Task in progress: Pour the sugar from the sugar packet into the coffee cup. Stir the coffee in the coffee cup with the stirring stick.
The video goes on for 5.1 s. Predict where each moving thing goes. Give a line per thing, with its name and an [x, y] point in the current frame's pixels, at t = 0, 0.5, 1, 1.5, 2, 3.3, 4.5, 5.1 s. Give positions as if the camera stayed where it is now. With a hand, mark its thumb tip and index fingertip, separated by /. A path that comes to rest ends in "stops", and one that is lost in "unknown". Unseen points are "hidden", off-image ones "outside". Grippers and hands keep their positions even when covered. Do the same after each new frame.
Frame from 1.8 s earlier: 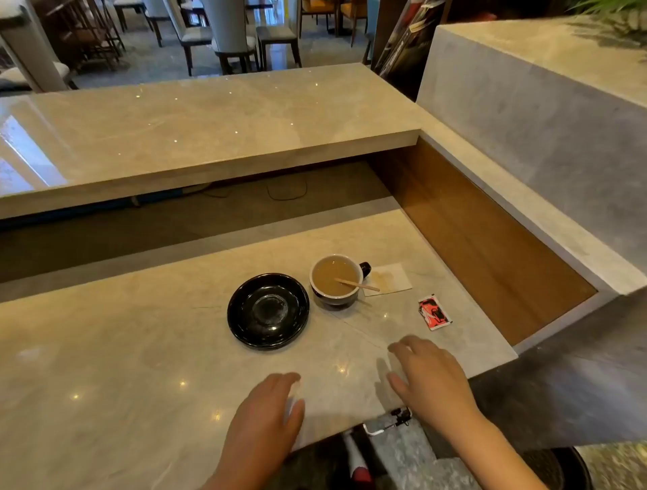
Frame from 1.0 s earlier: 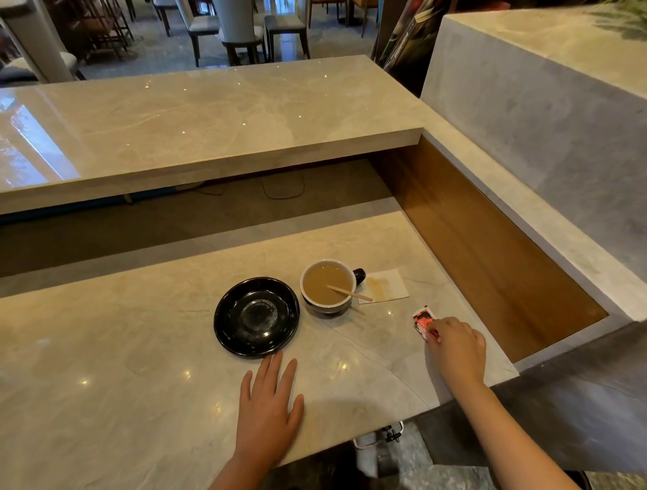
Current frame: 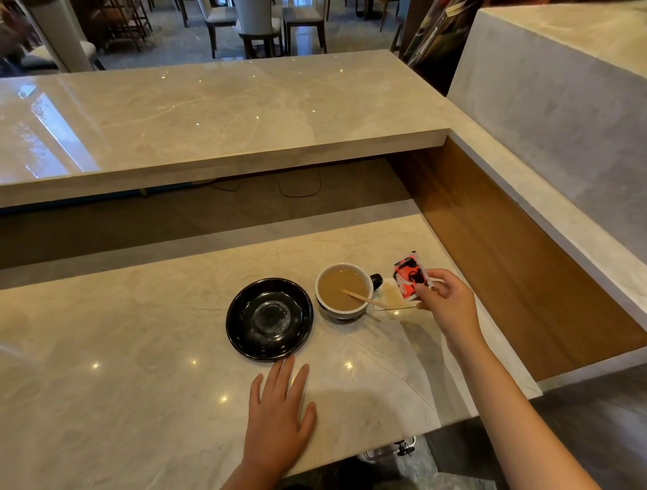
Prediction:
red and black sugar packet: [410, 276] [367, 270] [358, 271] [377, 268] [446, 325] [440, 328] stops
wooden stirring stick: [365, 299] [365, 299] [365, 299] [365, 299] [365, 299] [366, 300] [362, 286] [371, 282]
right hand: [416, 286]/[417, 275] [382, 265]/[372, 255] [369, 270]/[358, 255] [396, 273]/[390, 269] [460, 329]/[459, 325] [376, 303]/[373, 299] [372, 274]/[365, 279] [377, 271]/[372, 277]

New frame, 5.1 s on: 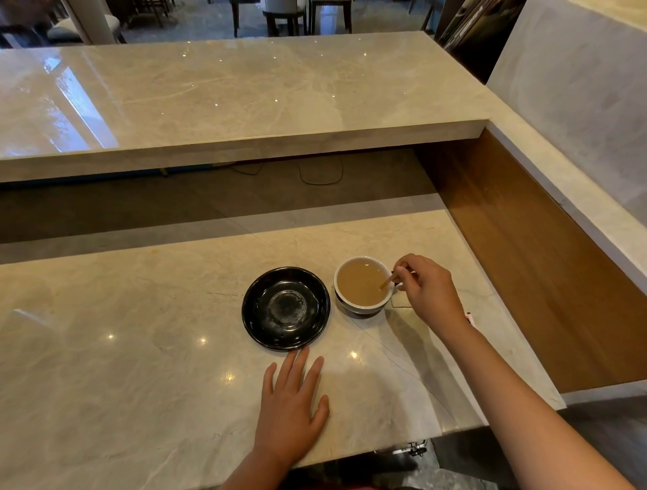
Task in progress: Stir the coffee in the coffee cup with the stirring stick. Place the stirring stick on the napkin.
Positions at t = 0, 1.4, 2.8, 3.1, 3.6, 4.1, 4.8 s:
wooden stirring stick: [392, 278] [384, 281] [382, 270] [395, 280] [409, 290] [446, 288] [433, 302]
right hand: [401, 267]/[395, 273] [394, 269]/[386, 273] [398, 263]/[389, 266] [406, 272]/[397, 277] [423, 282]/[412, 284] [480, 280]/[470, 280] [444, 342]/[438, 322]

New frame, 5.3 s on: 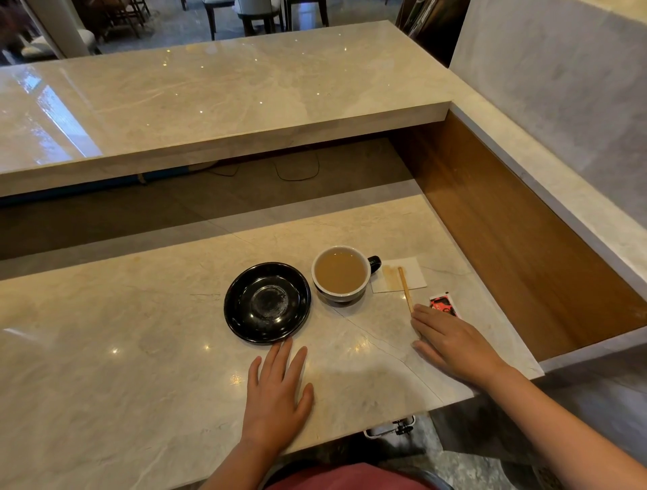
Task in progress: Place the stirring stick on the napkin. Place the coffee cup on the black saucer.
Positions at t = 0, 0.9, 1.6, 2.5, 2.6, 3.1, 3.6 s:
black coffee cup with white rim: [341, 274] [338, 275] [332, 275] [259, 292] stops
right hand: [415, 344]/[413, 320] [331, 306]/[320, 244] [323, 303]/[315, 250] [249, 321]/[244, 268] [249, 321]/[244, 268] [253, 325]/[242, 270] [252, 329]/[242, 268]

